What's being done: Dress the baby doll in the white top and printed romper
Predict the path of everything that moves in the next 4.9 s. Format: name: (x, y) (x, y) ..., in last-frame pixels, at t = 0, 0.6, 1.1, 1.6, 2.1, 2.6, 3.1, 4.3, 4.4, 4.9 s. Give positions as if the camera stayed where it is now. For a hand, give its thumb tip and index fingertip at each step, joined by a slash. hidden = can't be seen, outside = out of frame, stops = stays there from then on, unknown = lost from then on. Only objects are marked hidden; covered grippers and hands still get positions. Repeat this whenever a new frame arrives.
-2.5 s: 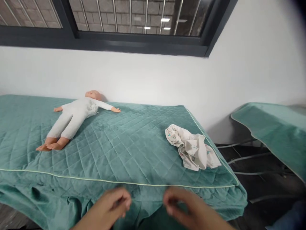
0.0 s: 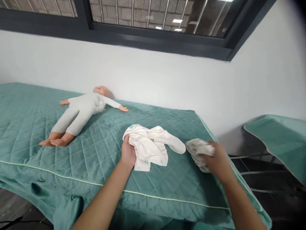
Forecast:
white baby top: (149, 146) (151, 145) (147, 158) (160, 139) (147, 144) (161, 148) (152, 147) (148, 135) stops
printed romper: (200, 154) (197, 148) (210, 158) stops
left hand: (133, 132)/(139, 130) (142, 125)/(137, 121) (154, 116)/(156, 114) (121, 105)/(127, 104) (138, 123)/(141, 126) (141, 126)/(138, 131) (125, 114)/(121, 108) (142, 120)/(139, 113) (142, 120)/(139, 113) (142, 121)/(139, 115)
right hand: (203, 152)/(208, 144) (187, 151)/(186, 135) (159, 124)/(163, 125) (190, 123)/(185, 124) (173, 147)/(169, 143) (199, 141)/(190, 138) (186, 121)/(181, 117) (156, 125)/(158, 118) (156, 125)/(159, 117) (155, 126)/(158, 121)

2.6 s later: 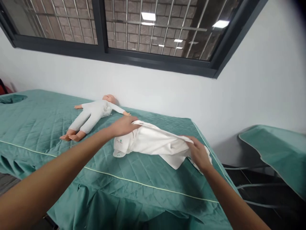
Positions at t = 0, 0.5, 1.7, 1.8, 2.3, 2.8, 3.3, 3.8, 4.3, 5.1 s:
white baby top: (155, 142) (149, 142) (147, 137) stops
left hand: (141, 125)/(138, 128) (129, 116)/(126, 112) (142, 124)/(140, 118) (142, 123)/(140, 117) (142, 124)/(140, 120) stops
right hand: (186, 139)/(181, 138) (177, 124)/(173, 121) (154, 128)/(157, 123) (154, 128)/(157, 122) (154, 129)/(156, 125) (154, 129)/(156, 126) (153, 131)/(150, 127) (150, 130)/(154, 125) (148, 127)/(153, 125) (147, 127)/(148, 122)

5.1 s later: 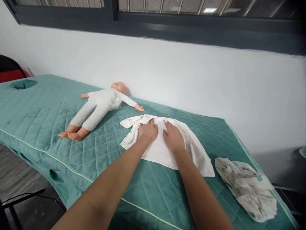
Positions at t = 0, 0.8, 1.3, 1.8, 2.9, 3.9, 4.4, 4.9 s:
left hand: (156, 124)/(154, 120) (132, 143)/(135, 133) (143, 148)/(145, 144) (130, 128)/(130, 118) (134, 120)/(134, 119) (122, 133)/(121, 131) (138, 142)/(138, 144) (135, 141)/(137, 141)
right hand: (165, 129)/(166, 122) (149, 123)/(153, 118) (154, 120)/(155, 116) (159, 123)/(161, 118) (159, 124)/(162, 121) (149, 117)/(147, 115) (141, 125)/(141, 117) (150, 124)/(146, 118)

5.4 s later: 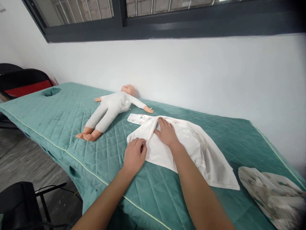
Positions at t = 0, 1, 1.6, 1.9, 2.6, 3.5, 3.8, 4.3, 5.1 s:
white baby top: (176, 146) (175, 147) (172, 145) (170, 145) (168, 144) (169, 145) (170, 145) (170, 145) (173, 146)
left hand: (144, 144)/(146, 143) (153, 149)/(155, 148) (193, 139)/(188, 135) (194, 144)/(189, 136) (194, 144)/(194, 140) (193, 145)/(196, 145) (194, 146)/(196, 146) (194, 146)/(196, 145) (201, 146)/(200, 142)
right hand: (156, 128)/(159, 118) (200, 144)/(203, 142) (210, 141)/(204, 140) (203, 154)/(208, 155) (234, 143)/(238, 147) (247, 142)/(252, 141) (248, 143)/(252, 136) (226, 137)/(225, 134) (214, 139)/(213, 136)

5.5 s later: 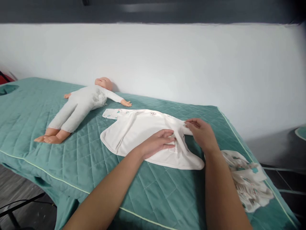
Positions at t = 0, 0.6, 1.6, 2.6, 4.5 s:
white baby top: (148, 136) (148, 136) (148, 136) (148, 136) (141, 134)
left hand: (175, 137)/(177, 132) (175, 140)/(175, 133) (173, 120)/(176, 123) (175, 128)/(175, 130) (65, 104)/(70, 104)
right hand: (187, 123)/(186, 122) (173, 126)/(175, 126) (179, 121)/(177, 123) (180, 124)/(182, 133) (104, 86)/(114, 84)

